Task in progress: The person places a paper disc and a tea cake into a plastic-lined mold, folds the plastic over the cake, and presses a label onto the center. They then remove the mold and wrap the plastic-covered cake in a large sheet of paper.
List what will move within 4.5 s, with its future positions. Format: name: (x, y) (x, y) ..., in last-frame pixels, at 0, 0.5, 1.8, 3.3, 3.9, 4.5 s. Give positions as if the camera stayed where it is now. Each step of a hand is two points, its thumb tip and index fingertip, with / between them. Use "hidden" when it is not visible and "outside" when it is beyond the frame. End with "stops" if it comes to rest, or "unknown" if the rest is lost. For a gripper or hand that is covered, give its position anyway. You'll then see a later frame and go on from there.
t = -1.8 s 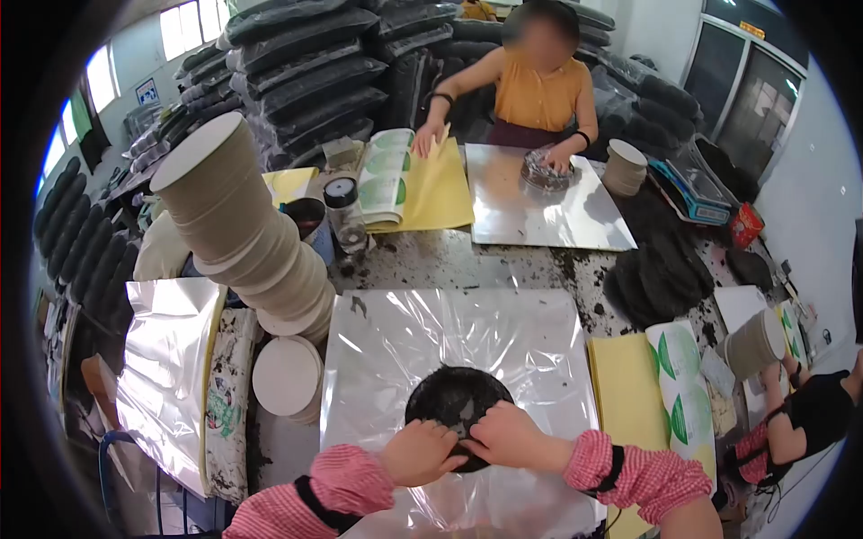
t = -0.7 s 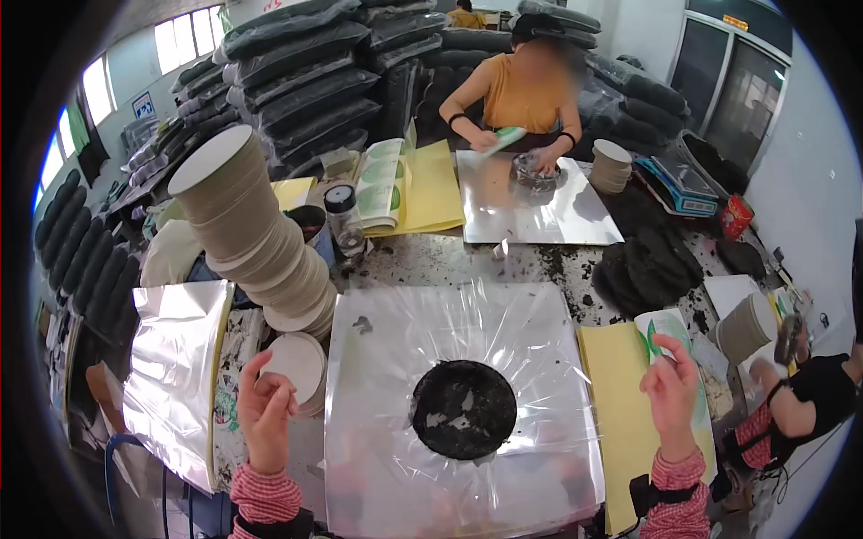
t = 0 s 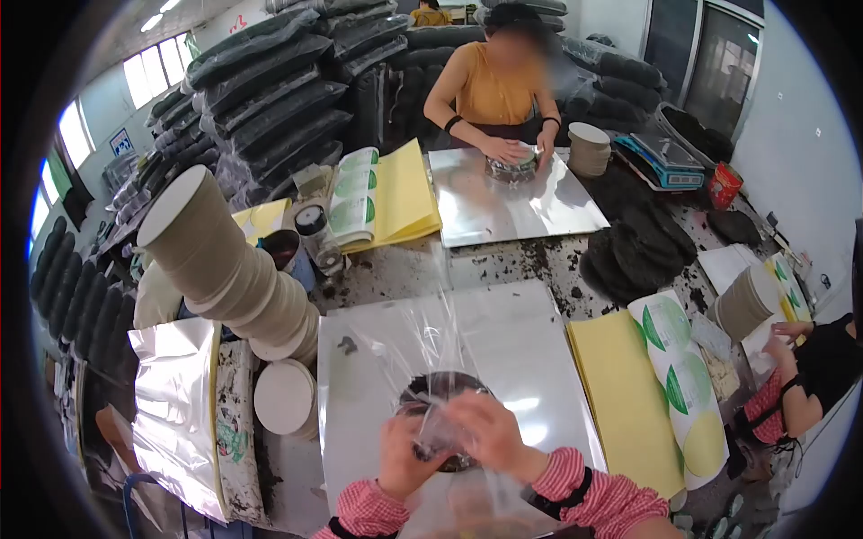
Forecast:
metal ring mold: (446, 420) (446, 420) (446, 420) (505, 462) (444, 499) (447, 476)
clear plastic sheet: (438, 391) (451, 397) (459, 418) (443, 429) hidden hidden
clear plastic sheet: hidden hidden hidden hidden (383, 450) (409, 437)
round green label: (688, 381) (688, 381) (709, 364) (433, 434) hidden hidden
left hand: (453, 449)/(430, 416) (456, 425)/(447, 406) (475, 440)/(459, 393) (486, 488)/(483, 446) (388, 522)/(379, 513) (360, 536)/(350, 531)
right hand: (455, 430)/(458, 396) (470, 369)/(463, 350) (719, 388)/(716, 385) (439, 449)/(448, 392) (470, 511)/(457, 471) (481, 518)/(486, 493)

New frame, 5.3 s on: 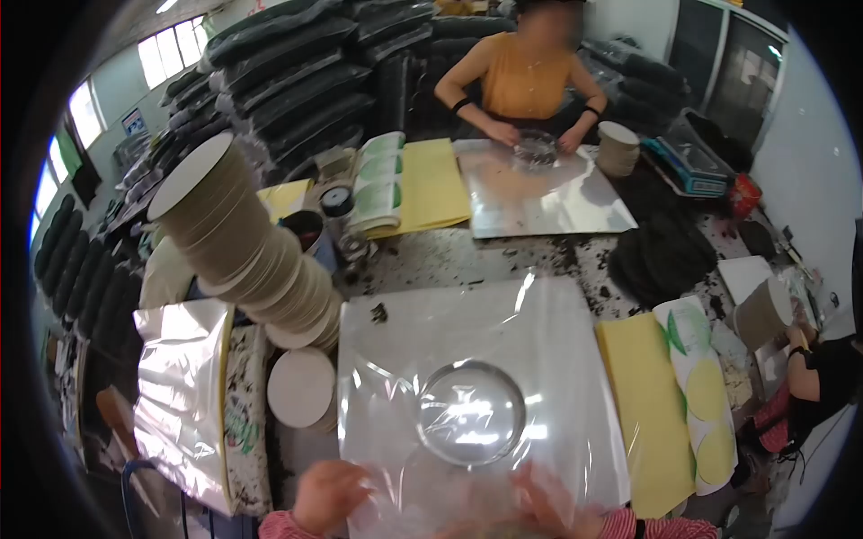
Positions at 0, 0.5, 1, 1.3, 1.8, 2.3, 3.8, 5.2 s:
dark tea cake: (674, 256) (674, 256) (674, 256) (657, 246) (664, 213) (470, 415) stops
round paper disc: (301, 387) (300, 385) (329, 393) (487, 410) (470, 412) hidden (472, 400) (472, 400)
left hand: (364, 493)/(359, 479) (315, 425)/(299, 396) (326, 429)/(321, 409) (466, 457)/(482, 441) (499, 438)/(506, 394) (440, 411)/(434, 377) (484, 468)/(471, 454) (340, 464)/(315, 428)
right hand: (514, 515)/(513, 493) (638, 281)/(662, 261) (605, 280)/(617, 260) (644, 264)/(658, 239) (673, 245)/(676, 229) (523, 458)/(500, 445) (486, 442)/(495, 433) (626, 394)/(626, 367)

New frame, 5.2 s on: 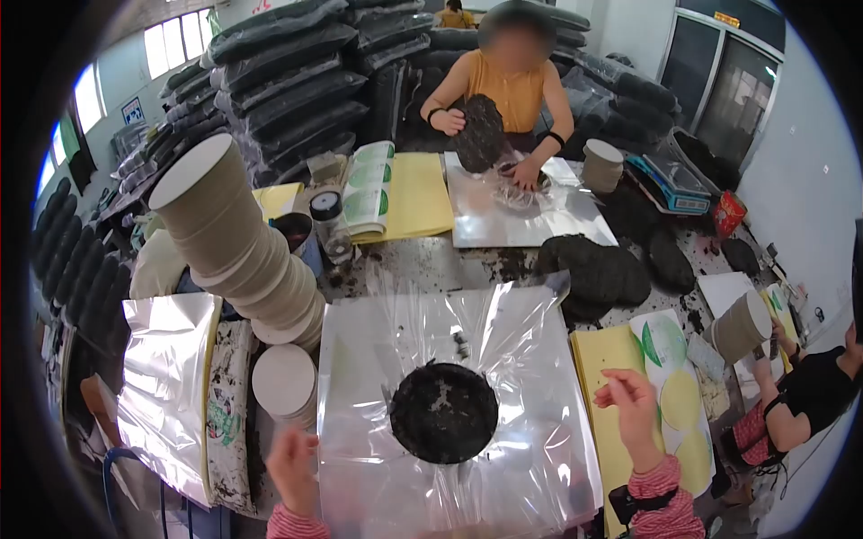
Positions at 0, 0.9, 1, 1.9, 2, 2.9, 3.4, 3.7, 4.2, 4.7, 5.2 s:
metal ring mold: (444, 414) (444, 414) (444, 414) (444, 414) (444, 414) (444, 414) (444, 414) (444, 414) (445, 414) (503, 460) (444, 484)
dark tea cake: (444, 412) (444, 412) (444, 412) (435, 412) (436, 412) (443, 414) (446, 414) (409, 407) (442, 412) (436, 420) hidden
clear plastic sheet: (449, 408) (434, 373) (434, 380) (443, 410) (443, 411) (444, 412) (445, 413) (409, 407) (445, 414) (440, 417) hidden
round green label: (663, 342) (663, 342) (663, 342) (663, 342) (663, 342) (660, 344) (683, 309) (447, 411) (437, 420) (437, 419) hidden
left hand: (316, 455)/(294, 420) (451, 426)/(435, 384) (455, 422)/(444, 385) (458, 431)/(445, 390) (462, 432)/(451, 391) unknown
right hand: (595, 399)/(596, 374) (446, 430)/(433, 401) (475, 407)/(464, 381) (465, 422)/(455, 405) (467, 419)/(461, 406) (644, 359)/(646, 357) (659, 339)/(660, 338) (475, 457)/(483, 435) (424, 434)/(421, 385) (435, 438)/(441, 387) (404, 495)/(402, 477)

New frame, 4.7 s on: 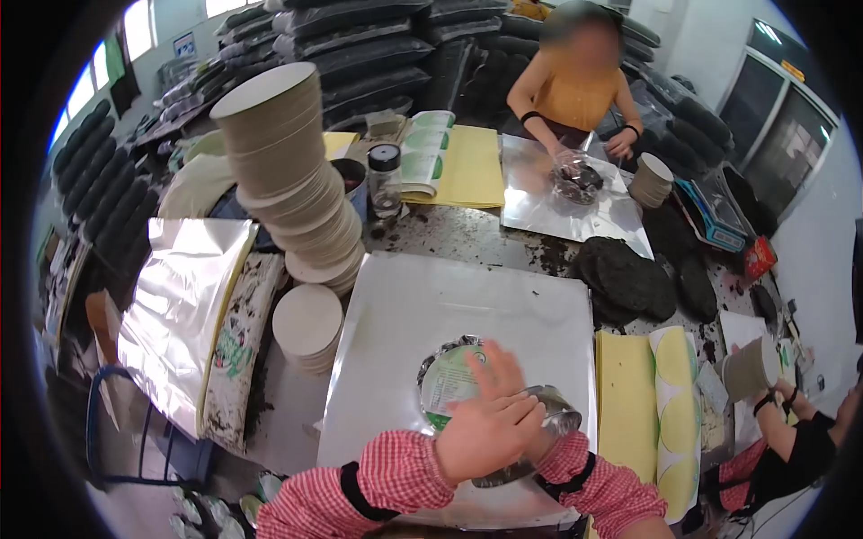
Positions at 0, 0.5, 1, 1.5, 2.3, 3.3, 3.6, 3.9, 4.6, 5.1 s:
metal ring mold: (525, 435) (449, 454) (444, 448) (388, 518) (465, 392) stops
dark tea cake: (630, 279) (630, 279) (630, 279) (630, 279) (630, 279) (620, 247) (470, 378) stops
round paper disc: (306, 319) (306, 319) (306, 319) (306, 319) (309, 318) (460, 381) hidden hidden hidden hidden
left hand: (518, 423)/(532, 402) (417, 428)/(417, 415) (347, 494)/(346, 479) (348, 474)/(351, 470) (323, 360)/(310, 332) (478, 402)/(492, 366) (434, 375)/(437, 340) (436, 375)/(438, 348) (455, 410)/(463, 376) (443, 422)/(449, 406)
right hand: (453, 405)/(472, 354) (408, 458)/(409, 440) (471, 495)/(477, 463) outside/(453, 521) (581, 443)/(580, 425) (654, 325)/(652, 294) (498, 429)/(476, 409) (462, 396)/(465, 378) (472, 397)/(475, 376) (497, 417)/(499, 403)

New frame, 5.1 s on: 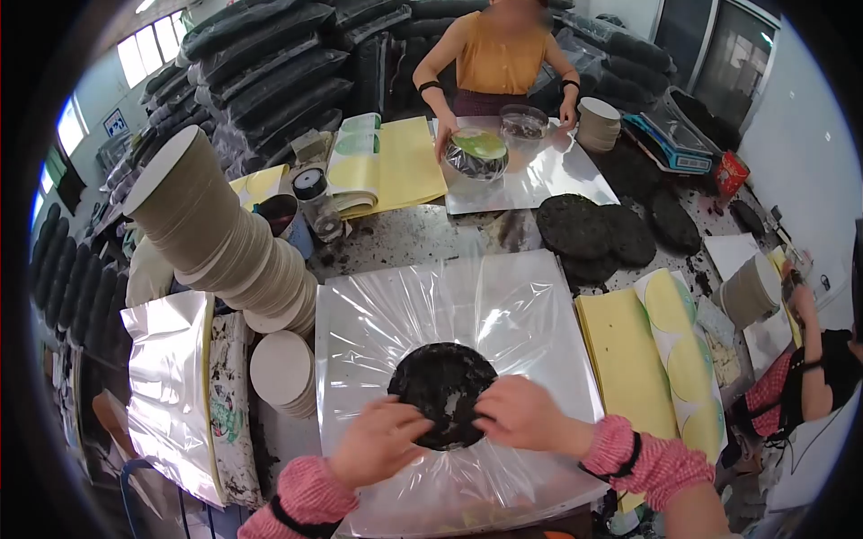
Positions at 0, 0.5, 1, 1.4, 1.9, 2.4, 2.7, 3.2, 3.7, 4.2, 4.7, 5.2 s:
metal ring mold: (444, 396) (444, 396) (444, 396) (444, 396) (444, 396) (444, 396) (444, 396) (444, 396) (444, 396) (444, 396) (464, 406) (522, 439)
dark tea cake: (444, 396) (454, 396) (454, 396) (454, 396) (454, 396) (458, 401) (468, 403) (477, 405) (465, 403) (452, 401) (468, 401) (460, 404)
clear plastic sheet: (452, 391) (452, 391) (447, 354) (455, 366) (464, 394) (461, 406) (455, 403) (451, 404) (446, 402) (442, 401) (462, 408) (459, 403)
round green label: hidden hidden hidden hidden hidden hidden (713, 423) (713, 423) (709, 426) (501, 397) (463, 400) (459, 407)
yellow label backing sheet: (680, 367) (680, 367) (680, 367) (680, 367) (680, 367) (675, 348) (658, 356) (636, 389) (630, 378) stops
left hand: (425, 444)/(426, 426) (329, 422)/(330, 409) (447, 424)/(434, 406) (466, 404)/(450, 375) (448, 401)/(437, 376) (489, 426)/(469, 373) (486, 431)/(470, 375) (478, 433)/(470, 375) unknown
right hand: (482, 423)/(480, 408) (595, 361)/(602, 332) (436, 409)/(454, 352) (493, 394)/(497, 364) (448, 406)/(441, 394) (667, 344)/(678, 329) (633, 392)/(644, 404) (615, 432)/(616, 434) (697, 446)/(700, 443) (511, 450)/(522, 393) (453, 420)/(447, 361) (456, 434)/(447, 387)

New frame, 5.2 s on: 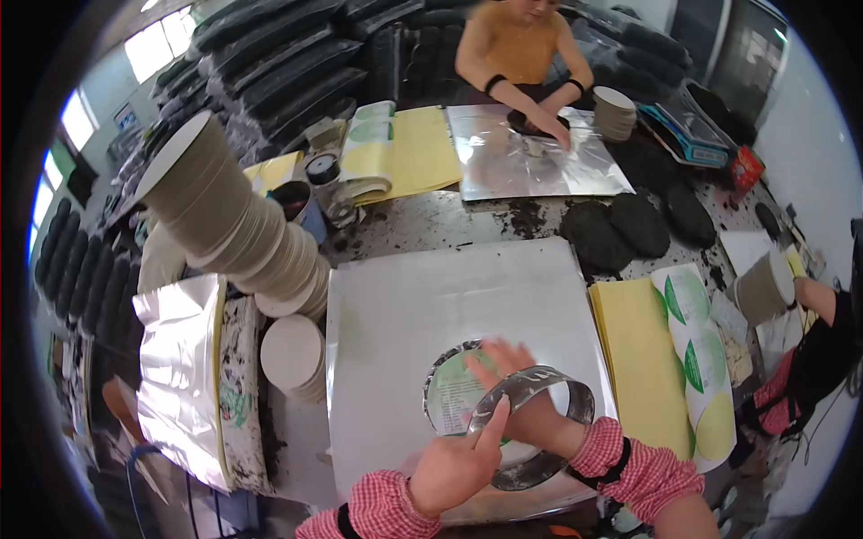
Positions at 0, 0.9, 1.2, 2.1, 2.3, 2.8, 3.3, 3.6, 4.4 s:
metal ring mold: (531, 427) (451, 455) (455, 457) (456, 379) (456, 379) (456, 379) (456, 379) hidden hidden
dark tea cake: (639, 225) (639, 225) (639, 225) (639, 225) (639, 225) (644, 189) (547, 251) (459, 376) (459, 373)
clear plastic sheet: hidden (460, 384) (460, 384) (465, 365) stops
round paper disc: (291, 352) (291, 352) (291, 352) (291, 349) (293, 348) (463, 362) (457, 375) hidden hidden
left hand: (487, 443)/(500, 399) (367, 513)/(360, 500) (369, 513)/(364, 500) (312, 393)/(294, 362) (304, 390)/(288, 361) (456, 428)/(467, 403) (491, 408)/(497, 361) (427, 376)/(416, 337) (443, 404)/(440, 353)
right hand: (465, 421)/(458, 372) (488, 499)/(494, 476) (493, 503)/(501, 485) (588, 470)/(576, 451) (633, 285)/(638, 252) (658, 232)/(660, 215) (588, 302)/(580, 284) (508, 411)/(484, 397) (472, 400)/(451, 339)

